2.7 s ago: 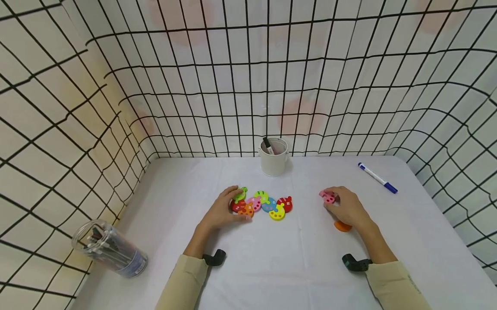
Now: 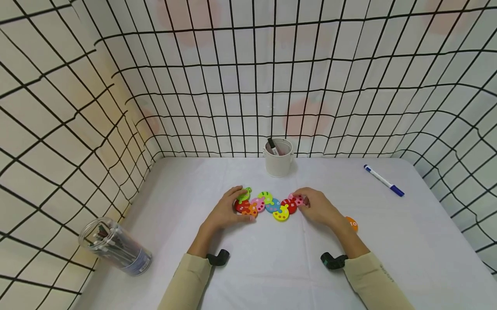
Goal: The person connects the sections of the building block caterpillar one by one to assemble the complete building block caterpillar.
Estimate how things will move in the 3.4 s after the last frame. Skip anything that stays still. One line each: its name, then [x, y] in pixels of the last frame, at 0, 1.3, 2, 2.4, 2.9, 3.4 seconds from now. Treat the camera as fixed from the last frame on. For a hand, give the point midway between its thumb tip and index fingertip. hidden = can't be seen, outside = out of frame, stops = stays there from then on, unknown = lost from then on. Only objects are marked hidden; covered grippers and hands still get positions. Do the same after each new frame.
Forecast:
orange caterpillar block: [351, 225] [351, 223] [343, 219] [332, 210] [314, 207] [310, 207]
right hand: [299, 200] [341, 218] [341, 217] [331, 209] [313, 206] [309, 207]

